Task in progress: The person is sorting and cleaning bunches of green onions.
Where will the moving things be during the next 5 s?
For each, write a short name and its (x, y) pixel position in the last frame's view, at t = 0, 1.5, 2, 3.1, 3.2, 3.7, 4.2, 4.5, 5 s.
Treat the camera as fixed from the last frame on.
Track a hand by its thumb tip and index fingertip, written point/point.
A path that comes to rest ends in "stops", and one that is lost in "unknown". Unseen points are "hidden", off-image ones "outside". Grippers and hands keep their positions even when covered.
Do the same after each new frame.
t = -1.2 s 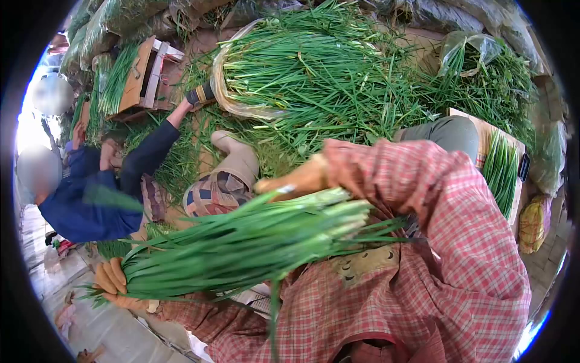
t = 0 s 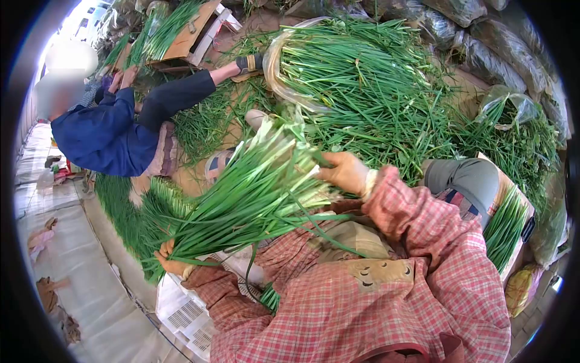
bunch of green onions: (246, 201) (250, 192) (253, 190) (250, 208) (262, 202) (262, 198) (264, 202) (253, 206) (267, 206)
left hand: (154, 249)/(166, 255) (211, 259)/(216, 252) (209, 258)/(214, 250) (185, 257)/(198, 260) (184, 254)/(198, 258) (185, 244)/(197, 249) (183, 243)/(194, 248) (176, 246)/(189, 250) (176, 240)/(188, 246)
right hand: (318, 173)/(317, 161) (342, 145)/(340, 139) (402, 119)/(404, 121) (359, 170)/(358, 191) (425, 144)/(423, 164) (299, 119)/(299, 112) (387, 100)/(392, 87) (277, 131)/(287, 124) (287, 125)/(290, 102)

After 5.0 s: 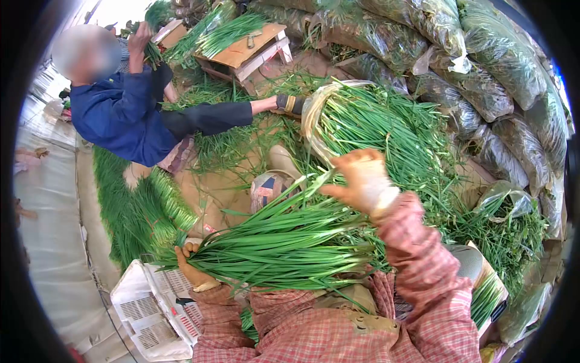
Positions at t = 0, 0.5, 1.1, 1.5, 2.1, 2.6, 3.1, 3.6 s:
bunch of green onions: (276, 245) (273, 243) (278, 246) (276, 242) (275, 246) (278, 242) (279, 241) (267, 252)
single green onion: hidden hidden hidden hidden hidden hidden (402, 205) (280, 153)
left hand: (176, 246)/(186, 257) (173, 251)/(185, 260) (173, 247)/(185, 258) (178, 255)/(189, 263) (180, 259)/(191, 267) (195, 267)/(206, 269) (206, 280)/(219, 271) (170, 259)/(183, 242)
right hand: (333, 185)/(341, 165) (377, 172)/(381, 169) (308, 188)/(306, 183) (429, 206)/(433, 198) (379, 200)/(380, 200) (349, 206)/(345, 207) (453, 199)/(452, 199) (390, 176)/(385, 184)

